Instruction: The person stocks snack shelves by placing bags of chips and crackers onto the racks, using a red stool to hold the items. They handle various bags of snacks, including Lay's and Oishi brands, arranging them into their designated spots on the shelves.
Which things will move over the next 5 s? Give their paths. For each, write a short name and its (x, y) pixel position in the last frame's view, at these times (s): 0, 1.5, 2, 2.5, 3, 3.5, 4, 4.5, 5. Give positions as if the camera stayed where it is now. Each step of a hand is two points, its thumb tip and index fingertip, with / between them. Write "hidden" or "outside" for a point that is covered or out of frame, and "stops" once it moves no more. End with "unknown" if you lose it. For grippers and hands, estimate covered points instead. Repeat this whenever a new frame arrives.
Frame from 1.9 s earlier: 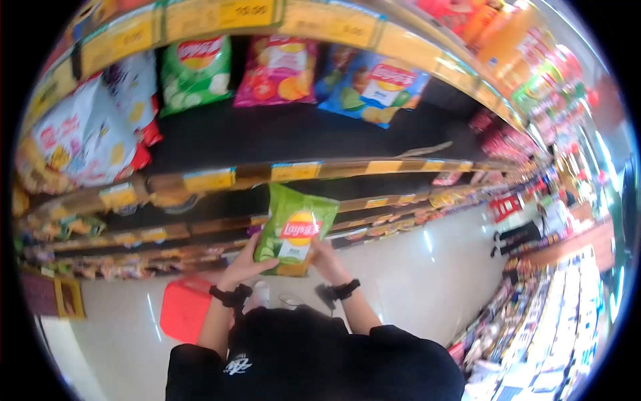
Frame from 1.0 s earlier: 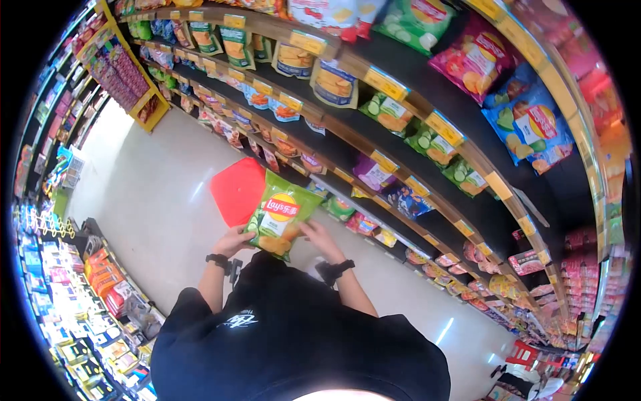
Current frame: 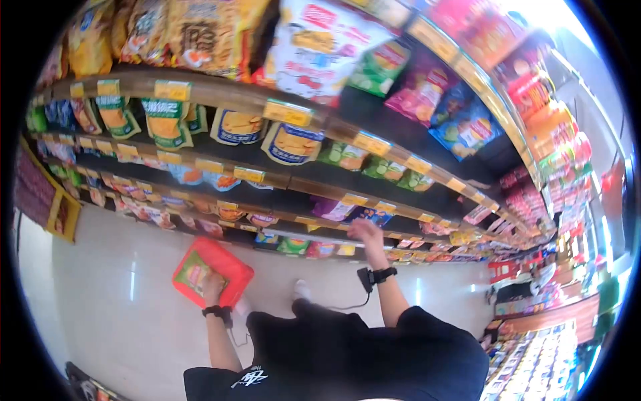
green Lay's cucumber chips bag: (416, 180) (430, 202) (305, 252) (209, 279) (203, 278) (203, 281) (228, 277) (370, 215) (390, 180)
left hand: (214, 274)/(215, 271) (423, 204)/(416, 200) (273, 276)/(269, 272) (200, 307)/(200, 309) (193, 303)/(193, 304) (194, 304)/(192, 305) (212, 313)/(208, 310) (330, 242)/(327, 238) (365, 184)/(362, 180)
right hand: (356, 226)/(353, 221) (455, 176)/(450, 172) (332, 230)/(325, 231) (209, 249)/(214, 253) (207, 251)/(210, 253) (206, 251)/(208, 252) (251, 235)/(254, 238) (414, 191)/(411, 194) (428, 162)/(428, 160)

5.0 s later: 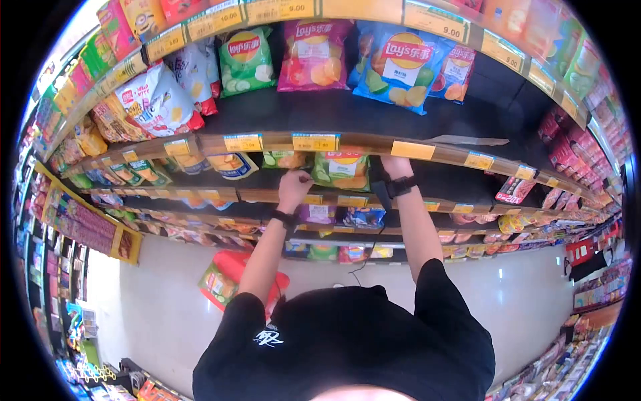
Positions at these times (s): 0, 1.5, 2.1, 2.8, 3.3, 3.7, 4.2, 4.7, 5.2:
green Lay's cucumber chips bag: (218, 286) (218, 286) (228, 289) (262, 257) (408, 209) (412, 168) (400, 163) stops
left hand: (311, 180)/(307, 176) (222, 311)/(224, 311) (228, 303)/(227, 301) (246, 283)/(249, 272) (372, 235)/(372, 224) (395, 190)/(388, 170) (398, 191)/(402, 180) (286, 178)/(286, 175) (288, 166)/(283, 175)
right hand: (386, 130)/(386, 128) (214, 261)/(215, 261) (216, 270)/(218, 266) (275, 233)/(277, 229) (443, 188)/(442, 190) (438, 143)/(439, 137) (432, 146)/(434, 139) (408, 170)/(412, 178) (402, 181)/(409, 185)

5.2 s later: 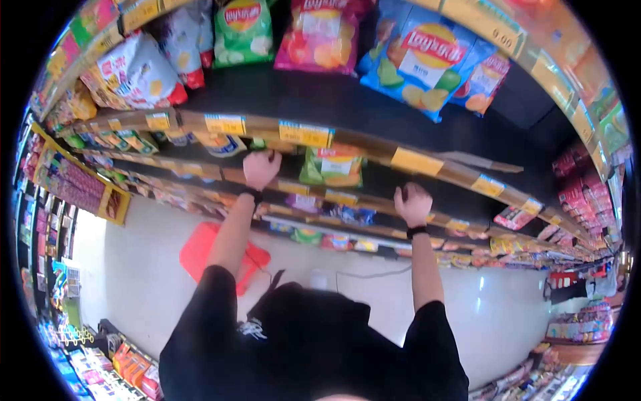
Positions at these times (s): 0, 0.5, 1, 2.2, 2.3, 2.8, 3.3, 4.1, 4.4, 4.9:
left hand: (278, 150)/(272, 158) (280, 162)/(272, 164) (280, 161)/(276, 166) (281, 163)/(276, 167) (283, 164)/(279, 168) (282, 161)/(278, 164) (282, 161)/(277, 165) (282, 161)/(277, 165) (281, 162)/(277, 165) (275, 163)/(271, 164)

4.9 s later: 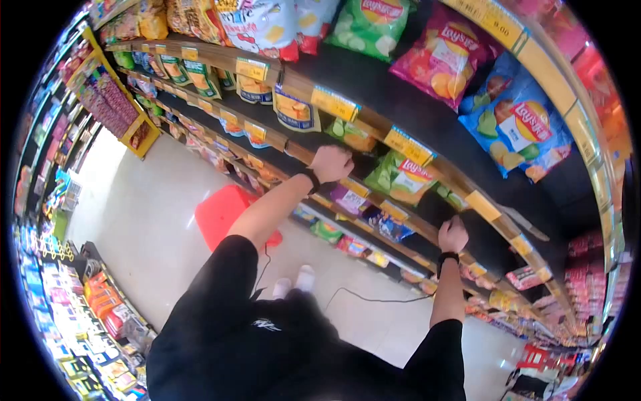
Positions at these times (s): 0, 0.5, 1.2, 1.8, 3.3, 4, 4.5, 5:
left hand: (349, 157)/(343, 157) (218, 273)/(223, 274) (188, 357)/(191, 355) (172, 348)/(177, 346) (125, 259)/(124, 266) (124, 246)/(118, 254) (128, 247)/(121, 252) (130, 245)/(121, 247)
right hand: (448, 219)/(452, 219) (447, 220)/(450, 218) (232, 269)/(235, 269) (185, 265)/(189, 261) (216, 215)/(221, 216) (220, 209)/(230, 214) (217, 210)/(235, 214) (210, 206)/(225, 216)

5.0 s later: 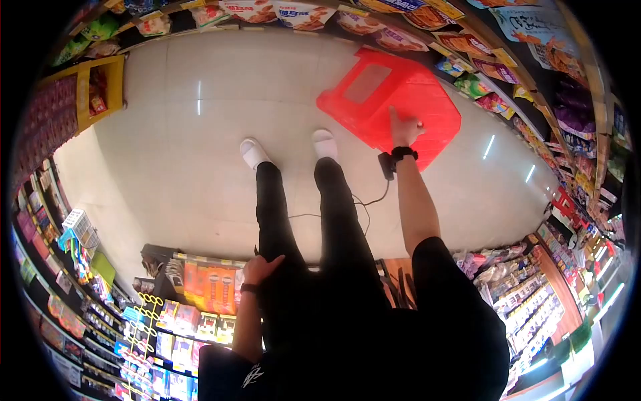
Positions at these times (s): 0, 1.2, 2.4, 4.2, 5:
red plastic stool: (394, 108) (227, 82) (161, 83) stops
left hand: (282, 255)/(262, 266) (241, 253)/(233, 258) (201, 183)/(201, 183) unknown
right hand: (386, 106)/(414, 113) (211, 103)/(222, 89) unknown

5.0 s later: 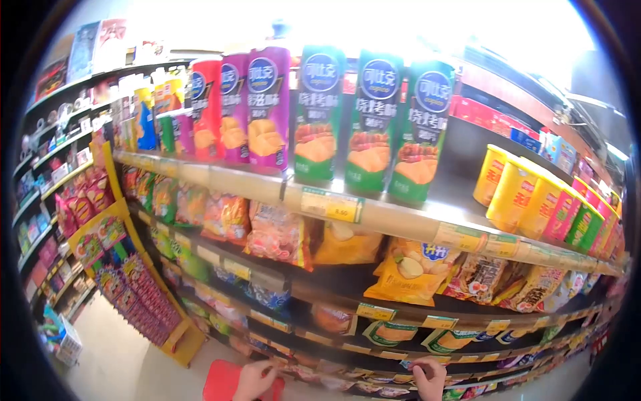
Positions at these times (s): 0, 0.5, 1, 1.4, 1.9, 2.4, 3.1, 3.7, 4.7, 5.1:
orange potato sticks snack bag: (226, 218) (226, 218) (226, 218) (226, 218) (226, 218) (226, 218) (224, 215) (178, 264) (163, 383) (169, 384)
left hand: (277, 367)/(277, 362) outside outside outside outside (170, 384)/(169, 380) (212, 215)/(205, 199) (145, 277)/(151, 256) (164, 397)/(164, 397) (168, 394)/(166, 394)
right hand: (413, 367)/(412, 361) (365, 327)/(365, 320) (347, 295)/(343, 292) (350, 297)/(347, 294) (348, 299)/(346, 295) (274, 302)/(273, 294) (215, 224)/(238, 201) (179, 264)/(191, 250) (159, 375)/(164, 375) (185, 365)/(187, 365)

